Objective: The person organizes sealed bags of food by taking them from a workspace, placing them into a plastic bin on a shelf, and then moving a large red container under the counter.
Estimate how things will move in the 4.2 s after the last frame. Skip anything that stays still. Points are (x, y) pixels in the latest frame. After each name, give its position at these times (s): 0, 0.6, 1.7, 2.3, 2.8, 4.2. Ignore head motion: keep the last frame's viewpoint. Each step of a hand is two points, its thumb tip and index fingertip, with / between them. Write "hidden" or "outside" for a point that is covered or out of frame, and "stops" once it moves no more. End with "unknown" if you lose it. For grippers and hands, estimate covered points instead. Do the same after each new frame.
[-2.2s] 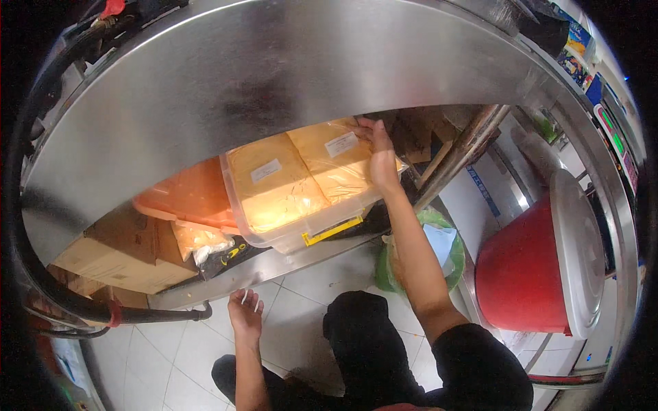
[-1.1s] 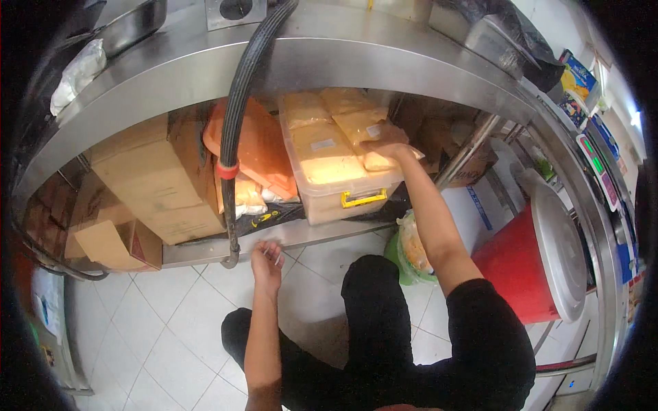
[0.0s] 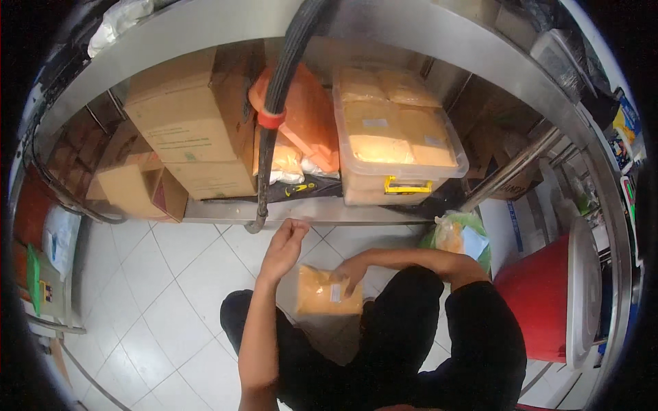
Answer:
clear plastic bin with yellow handles: (396, 139) (396, 139) (391, 144) (395, 156) (405, 166) (398, 177)
sealed bag of orange food: (329, 292) (326, 291) (271, 266) stops
sealed bag of orange food: (377, 134) (377, 134) (377, 134) (377, 134) (377, 134) (367, 202)
left hand: (303, 228)/(306, 228) (352, 301)/(332, 281) (327, 255)/(312, 239) (330, 252)/(316, 236) (359, 251)/(356, 239) (311, 206)/(354, 238)
right hand: (346, 296)/(335, 285) (397, 168)/(407, 154) (388, 187)/(404, 173) (391, 225)/(406, 211) (386, 243)/(400, 226) (400, 244)/(390, 230)

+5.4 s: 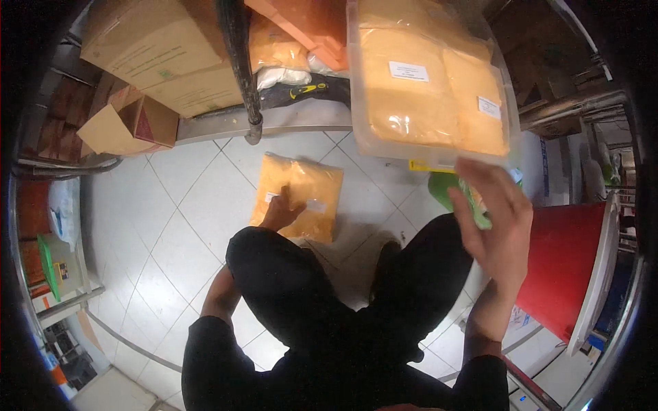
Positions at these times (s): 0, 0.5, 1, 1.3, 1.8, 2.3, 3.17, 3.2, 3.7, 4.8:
sealed bag of orange food: (308, 200) (315, 193) (335, 224) (336, 227) (354, 232) (360, 223) (356, 227) stops
sealed bag of orange food: (408, 87) (408, 87) (408, 87) (408, 87) (408, 87) (408, 87) (443, 277) (433, 278) (404, 226) (404, 226)
sealed bag of orange food: (478, 103) (478, 103) (478, 103) (478, 103) (478, 103) (478, 103) (478, 103) (478, 103) (478, 103) (395, 262)
left hand: (306, 206)/(292, 187) (314, 195)/(289, 181) (319, 219)/(306, 208) (326, 237)/(321, 217) (334, 234)/(341, 217) (358, 227)/(353, 207) (332, 175)/(358, 187) (333, 177)/(356, 188) (364, 182)/(371, 190) (341, 165)/(353, 175)
right hand: (456, 196)/(461, 175) (377, 217)/(379, 207) (367, 233)/(364, 224) (368, 236)/(365, 228) (372, 232)/(372, 220) (436, 141)/(434, 116) (503, 235)/(499, 235) (480, 237)/(479, 236) (424, 226)/(424, 223) (399, 255)/(409, 250)

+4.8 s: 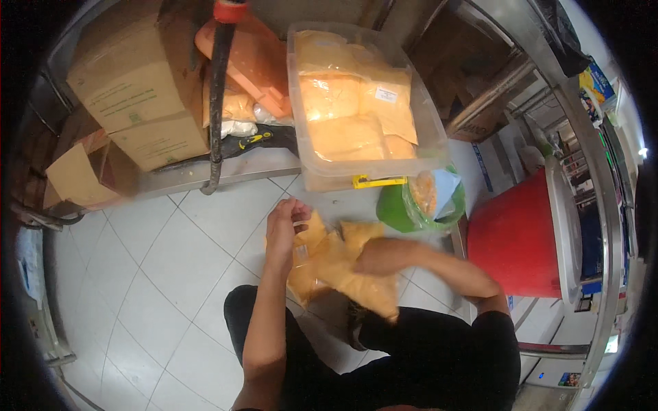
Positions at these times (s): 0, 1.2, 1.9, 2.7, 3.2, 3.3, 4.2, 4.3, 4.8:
sealed bag of orange food: (358, 277) (323, 293) (323, 293) (323, 293) hidden hidden hidden hidden hidden
sealed bag of orange food: (389, 101) (480, 195) (314, 256) (314, 256) (314, 256) (314, 256) hidden hidden hidden
sealed bag of orange food: (331, 97) (331, 97) (324, 99) (427, 157) (356, 266) (349, 264) hidden hidden hidden
sealed bag of orange food: (347, 138) (347, 138) (347, 138) (347, 138) (347, 138) (347, 138) (361, 271) (341, 273) (340, 272)
left hand: (288, 199)/(300, 208) (309, 188)/(330, 193) (306, 196)/(321, 201) (307, 193)/(320, 198) (310, 202)/(321, 207) (309, 202)/(320, 208) (306, 195)/(317, 200) stops
right hand: (360, 272)/(368, 266) (485, 117)/(477, 111) (330, 104)/(332, 105) (502, 108)/(497, 113) (357, 268)/(351, 247) (354, 221)/(350, 211) (372, 261)/(366, 258) (352, 270)/(350, 266) (364, 103)/(380, 98)

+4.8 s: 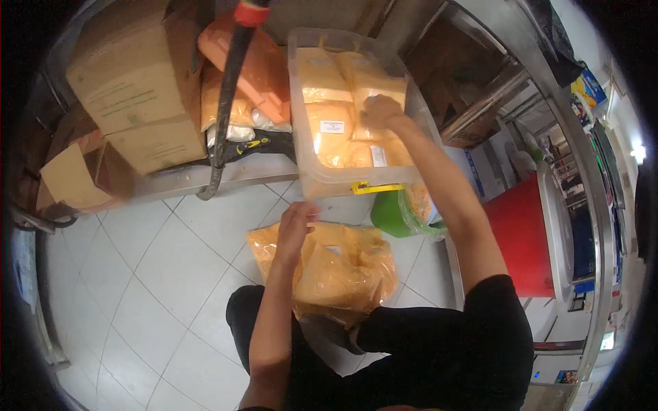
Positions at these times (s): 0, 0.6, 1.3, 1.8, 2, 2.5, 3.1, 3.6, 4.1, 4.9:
sealed bag of orange food: (377, 106) (354, 294) (336, 265) (336, 265) hidden hidden hidden hidden hidden hidden
sealed bag of orange food: (323, 76) (323, 76) (317, 71) (380, 140) (321, 261) (321, 263) hidden hidden hidden hidden
sealed bag of orange food: (358, 68) (358, 68) (358, 68) (358, 68) (358, 68) (354, 70) (310, 217) (320, 269) (270, 275) (270, 275)
sealed bag of orange food: (331, 134) (331, 134) (331, 134) (331, 134) (331, 134) (331, 134) (331, 134) (334, 134) (379, 174) (356, 272)
sealed bag of orange food: (380, 155) (380, 155) (380, 155) (380, 155) (380, 155) (380, 155) (380, 155) (380, 155) (396, 141) (424, 116)
left hand: (304, 202)/(313, 206) (291, 202)/(300, 206) (290, 206)/(296, 208) (283, 209)/(324, 208) (294, 241)/(300, 223) (316, 278)/(295, 255) (279, 235)/(310, 216) (316, 269)/(283, 238) (301, 240)/(324, 225) (363, 301)/(336, 262)
right hand: (361, 111)/(376, 106) (389, 298)/(385, 286) (325, 84)/(325, 71) (447, 177)/(430, 145) (369, 304)/(338, 274) (350, 78)/(359, 63) (399, 197)/(391, 174) (326, 120)/(333, 115) (438, 156)/(432, 149) (460, 103)/(461, 100)

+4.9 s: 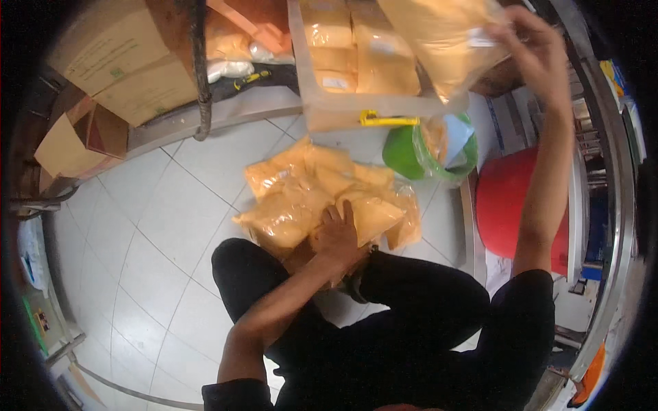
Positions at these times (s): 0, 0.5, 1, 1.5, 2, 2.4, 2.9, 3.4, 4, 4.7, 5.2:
sealed bag of orange food: (365, 214) (343, 193) (341, 192) hidden hidden hidden hidden hidden hidden hidden hidden
sealed bag of orange food: (447, 41) (386, 219) (388, 222) hidden hidden hidden hidden hidden hidden hidden hidden
sealed bag of orange food: (386, 60) (386, 60) (386, 60) (394, 24) (355, 227) (354, 219) (365, 231) hidden hidden hidden hidden
sealed bag of orange food: (327, 23) (327, 23) (327, 23) (327, 23) (327, 23) (333, 28) (406, 39) (336, 229) (333, 223) (333, 231) (334, 238)
sealed bag of orange food: (362, 10) (362, 10) (362, 10) (362, 10) (362, 10) (362, 10) (362, 10) (362, 10) (371, 21) (372, 211) (317, 193)
left hand: (371, 246)/(344, 201) (349, 253)/(355, 220) (357, 254)/(358, 239) (363, 194)/(365, 183) (366, 229)/(379, 201) (367, 229)/(344, 207) (362, 218)/(348, 192) (338, 203)/(327, 187) (348, 196)/(339, 190) (299, 169)/(303, 172) (338, 269)/(321, 211)
right hand: (490, 33)/(491, 31) (411, 228)/(413, 226) (383, 71)/(404, 81) (422, 23)/(445, 41) outside/(364, 9) (316, 22)/(332, 26) (463, 31)/(471, 59) (395, 186)/(392, 176) (371, 18)/(376, 16) (465, 221)/(446, 200) (396, 241)/(389, 222)

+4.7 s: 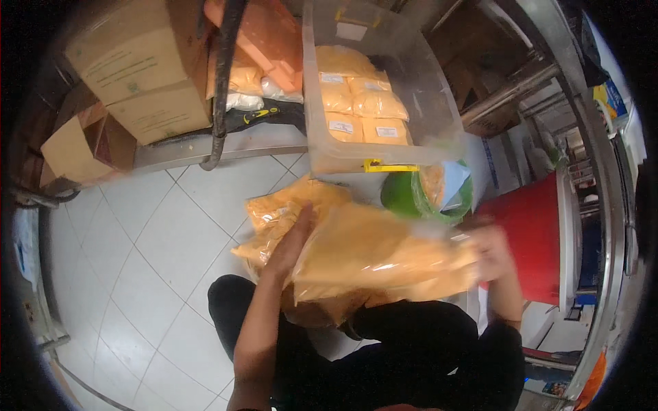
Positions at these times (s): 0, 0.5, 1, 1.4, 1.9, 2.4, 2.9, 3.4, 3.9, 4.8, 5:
sealed bag of orange food: (339, 270) (340, 276) (340, 276) (340, 276) (340, 276) (340, 276) (341, 270) (462, 168) (355, 118) (359, 122) (359, 122)
sealed bag of orange food: (380, 255) (325, 231) (313, 235) (319, 229) (319, 230) (319, 231) (321, 229) (321, 229) (325, 233) (339, 228) (399, 217)
left hand: (312, 208)/(313, 210) (340, 306)/(328, 249) (344, 302)/(333, 248) (344, 297)/(336, 242) (343, 296)/(337, 246) (345, 294)/(338, 244) (334, 280)/(340, 253) (383, 257)/(361, 186) (344, 268)/(329, 226) (332, 236)/(316, 205) (312, 221)/(306, 196)
right hand: (466, 266)/(450, 246) (400, 282)/(394, 265) (358, 83)/(356, 77) (341, 106)/(337, 77) (349, 70)/(355, 58) (354, 104)/(350, 88) (429, 247)/(417, 221) (461, 194)/(469, 156) (370, 136)/(365, 130) (352, 257)/(355, 235) (439, 230)/(440, 208)

